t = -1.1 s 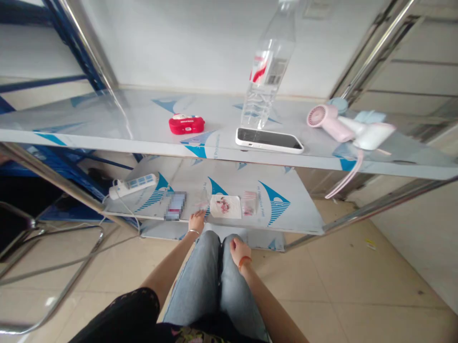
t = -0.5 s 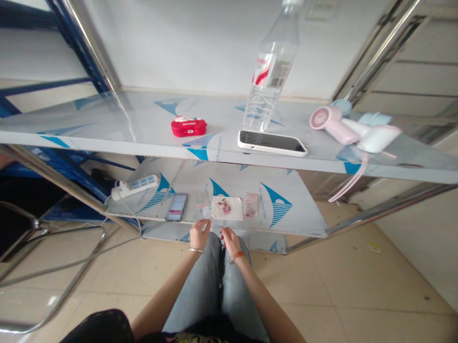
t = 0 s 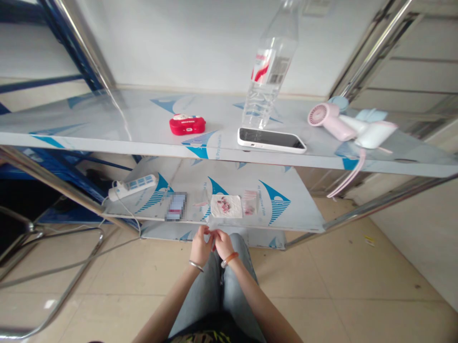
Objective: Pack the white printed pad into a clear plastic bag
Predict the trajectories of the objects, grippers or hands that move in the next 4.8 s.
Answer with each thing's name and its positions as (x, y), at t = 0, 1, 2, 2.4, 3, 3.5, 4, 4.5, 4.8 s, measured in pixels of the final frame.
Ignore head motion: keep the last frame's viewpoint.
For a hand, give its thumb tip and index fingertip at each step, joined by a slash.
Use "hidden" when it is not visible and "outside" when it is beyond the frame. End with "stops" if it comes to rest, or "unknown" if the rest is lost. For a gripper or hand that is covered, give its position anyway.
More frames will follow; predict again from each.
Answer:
small clear plastic bag: (211, 234) (216, 231) (216, 225) (209, 221) (210, 217) (216, 211) stops
left hand: (211, 234)/(211, 231) (213, 230)/(212, 234) (214, 235)/(215, 220) (213, 225)/(209, 212) (215, 223)/(210, 208) (222, 215)/(218, 205) (219, 217)/(217, 203) stops
right hand: (215, 232)/(210, 237) (220, 231)/(220, 229) (226, 224)/(222, 220) (229, 212)/(228, 212) (228, 201)/(228, 202) (227, 201)/(227, 201) (225, 213)/(226, 213) (227, 203)/(227, 204) (227, 203)/(226, 202)

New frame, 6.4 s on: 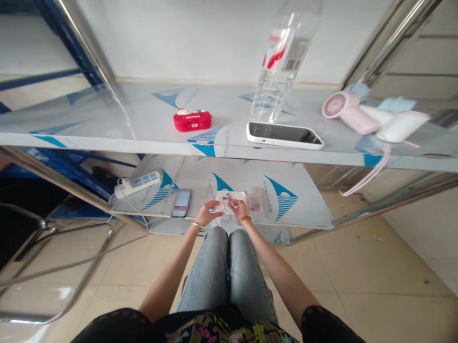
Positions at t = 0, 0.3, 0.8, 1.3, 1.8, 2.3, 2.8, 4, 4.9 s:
right hand: (229, 205)/(230, 204) (230, 209)/(229, 208) (229, 200)/(229, 202) (230, 202)/(231, 202) (232, 209)/(232, 209) (231, 206)/(231, 206) (230, 202)/(229, 202) (229, 196)/(229, 196) (229, 216)/(232, 202)

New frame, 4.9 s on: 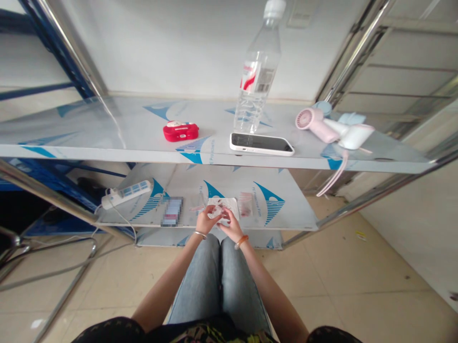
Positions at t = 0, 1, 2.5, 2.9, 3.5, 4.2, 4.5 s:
small clear plastic bag: (218, 215) (220, 226) (222, 226) (221, 226) (222, 224) (224, 224) (228, 222)
left hand: (222, 216)/(217, 208) (217, 216)/(215, 217) (224, 217)/(223, 220) (223, 217)/(223, 220) (224, 217)/(225, 216) (225, 216)/(224, 218) (230, 214)/(230, 216)
right hand: (220, 222)/(222, 208) (232, 217)/(230, 218) (227, 218)/(226, 218) (226, 219)/(225, 219) (227, 219)/(226, 218) (230, 217)/(228, 217) (238, 215)/(233, 217)

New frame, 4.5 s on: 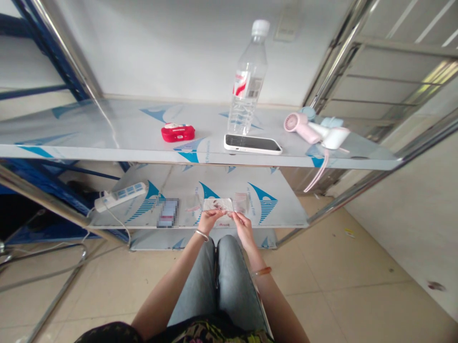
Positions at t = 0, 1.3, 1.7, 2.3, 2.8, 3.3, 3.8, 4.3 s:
small clear plastic bag: (224, 219) (239, 210) stops
small clear plastic bag: hidden hidden hidden (188, 212) (189, 213) (205, 220) (208, 224) (210, 227)
left hand: (225, 212)/(225, 214) (190, 214)/(192, 212) (191, 215)/(193, 209) (191, 216)/(193, 215) (191, 215)/(192, 217) (203, 224)/(206, 218) (208, 222)/(207, 226) (209, 223)/(210, 228)
right hand: (233, 213)/(228, 216) (245, 208)/(242, 205) (244, 210)/(249, 203) (226, 228)/(222, 223) (213, 232)/(210, 231) (205, 218)/(204, 222) (209, 218)/(209, 223) (212, 221)/(212, 226)

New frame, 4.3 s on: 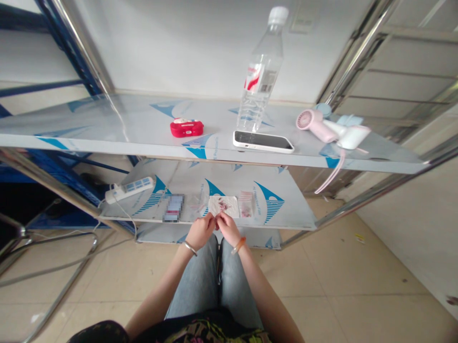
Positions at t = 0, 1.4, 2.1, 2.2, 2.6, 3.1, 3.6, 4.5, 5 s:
small clear plastic bag: (215, 224) (218, 224) (215, 228) (215, 228) (216, 225) (208, 221) (210, 218) (211, 209) (216, 206)
left hand: (214, 219)/(215, 225) (216, 230)/(218, 221) (220, 235)/(218, 220) (219, 234)/(219, 220) (216, 230)/(217, 219) (215, 221)/(210, 212) (216, 221)/(210, 211) (215, 213)/(213, 203) (219, 209)/(217, 201)
right hand: (217, 217)/(217, 223) (219, 230)/(220, 223) (220, 227)/(215, 225) (217, 228)/(215, 224) (215, 225)/(216, 221) (223, 214)/(221, 214) (220, 205)/(221, 207) (223, 212)/(223, 212) (220, 199)/(220, 200)

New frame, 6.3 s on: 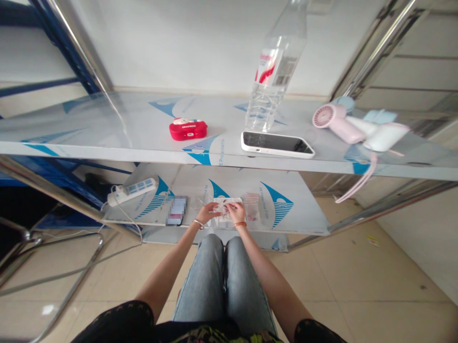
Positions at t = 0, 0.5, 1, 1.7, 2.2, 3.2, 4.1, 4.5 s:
left hand: (222, 214)/(220, 206) (222, 215)/(220, 206) (220, 215)/(218, 206) (224, 216)/(222, 206) (223, 213)/(221, 204) (217, 213)/(215, 202) (216, 208)/(218, 196) (225, 211)/(224, 200)
right hand: (228, 205)/(228, 207) (224, 210)/(226, 209) (224, 215)/(224, 215) (223, 201)/(224, 202) unknown

